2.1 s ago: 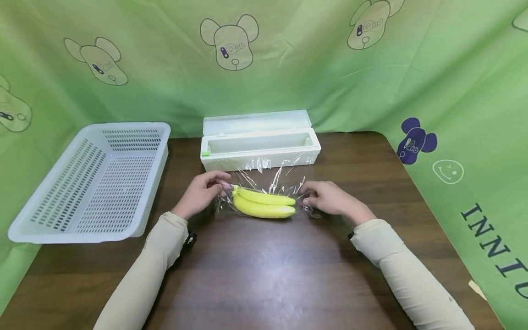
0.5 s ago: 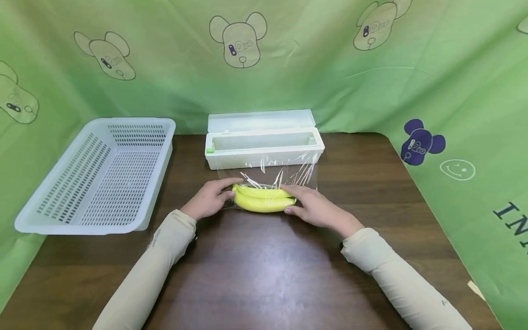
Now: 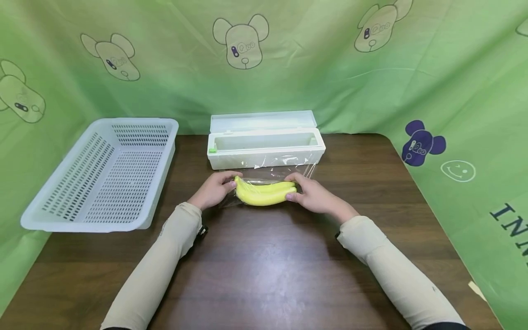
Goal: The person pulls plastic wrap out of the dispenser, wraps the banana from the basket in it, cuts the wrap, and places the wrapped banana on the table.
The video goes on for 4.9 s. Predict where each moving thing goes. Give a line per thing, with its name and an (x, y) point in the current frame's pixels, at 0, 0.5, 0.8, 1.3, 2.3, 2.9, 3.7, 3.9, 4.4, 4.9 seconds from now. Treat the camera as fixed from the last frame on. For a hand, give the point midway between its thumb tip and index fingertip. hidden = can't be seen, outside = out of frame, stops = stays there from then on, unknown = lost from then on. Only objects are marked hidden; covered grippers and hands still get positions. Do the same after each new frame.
yellow banana bunch: (264, 193) (264, 185) (264, 179) (260, 172) stops
clear plastic wrap sheet: (266, 181) (266, 175) (266, 174) (263, 170) stops
small green slide cutter: (212, 150) (212, 150) (212, 150) (212, 150) (210, 153) hidden hidden hidden (227, 151) (231, 150)
left hand: (253, 178) (252, 177) (250, 171) (241, 163) (231, 146) stops
right hand: (299, 189) (300, 179) (303, 174) (305, 161) (224, 152) (231, 152) (233, 152) (235, 152) (242, 152) (245, 152)

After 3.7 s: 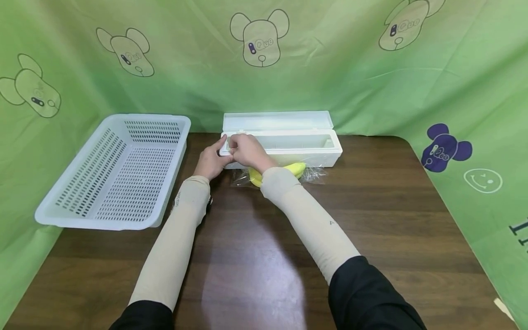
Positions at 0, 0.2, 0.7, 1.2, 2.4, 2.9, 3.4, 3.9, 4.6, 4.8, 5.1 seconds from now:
small green slide cutter: hidden hidden (241, 151) (244, 150) (262, 150) (273, 149) (282, 149) (295, 149) (304, 149) (308, 148) (311, 148)
right hand: (246, 152) (248, 152) (255, 152) (258, 152) (277, 152) (287, 151) (296, 151) (309, 150) (318, 149) (323, 149) (326, 149)

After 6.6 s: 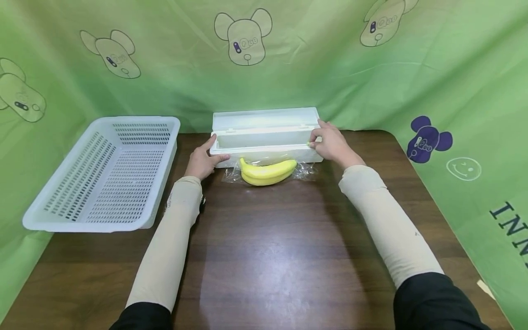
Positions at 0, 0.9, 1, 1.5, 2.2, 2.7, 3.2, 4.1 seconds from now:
yellow banana bunch: (267, 172) (267, 172) (267, 172) (264, 174) (266, 178) (274, 196) (279, 202) (276, 200)
clear plastic wrap sheet: (268, 170) (268, 170) (268, 170) (266, 171) (267, 175) (278, 195) stops
small green slide cutter: (310, 144) (323, 143) (324, 143) hidden hidden (325, 142) stops
left hand: (236, 143) (237, 144) (236, 143) (238, 155) (239, 164) (249, 210) (249, 222) (242, 214)
right hand: (326, 145) (341, 145) (340, 144) (327, 149) (333, 158) (347, 194) (340, 195) (341, 181)

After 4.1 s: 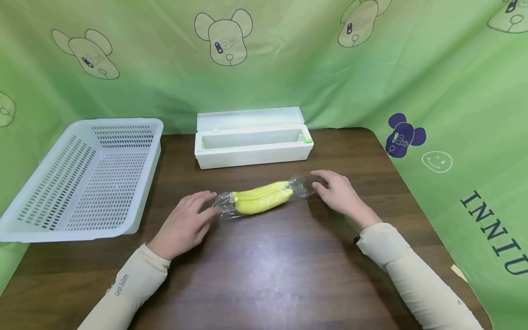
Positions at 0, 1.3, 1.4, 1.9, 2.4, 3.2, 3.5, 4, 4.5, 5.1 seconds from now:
yellow banana bunch: (262, 198) (259, 201) (259, 200) (260, 194) (263, 184) (253, 191) (252, 192) (257, 182) (258, 171) (268, 168)
clear plastic wrap sheet: (263, 197) (257, 201) (258, 200) (260, 194) (261, 183) (253, 191) (252, 192) (257, 182) (258, 171) (268, 168)
left hand: (228, 214) (253, 194) (253, 193) (262, 176) (252, 164) (255, 154) (257, 157) (256, 158) (247, 154) (252, 154)
right hand: (325, 177) (288, 204) (288, 202) (286, 201) (285, 193) (274, 200) (273, 200) (288, 187) (287, 171) (302, 137)

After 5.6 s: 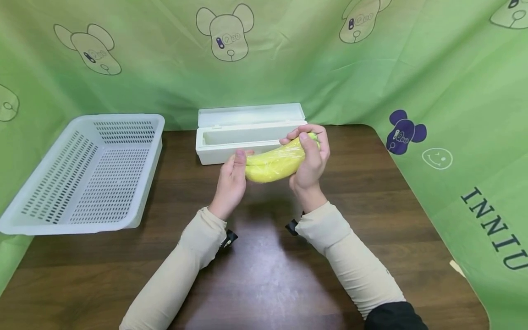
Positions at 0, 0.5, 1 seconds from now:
yellow banana bunch: (278, 161) (285, 166) (294, 167)
clear plastic wrap sheet: (278, 161) (285, 166) (294, 167)
left hand: (263, 151) (279, 163) (292, 160)
right hand: (316, 133) (325, 136) (330, 152)

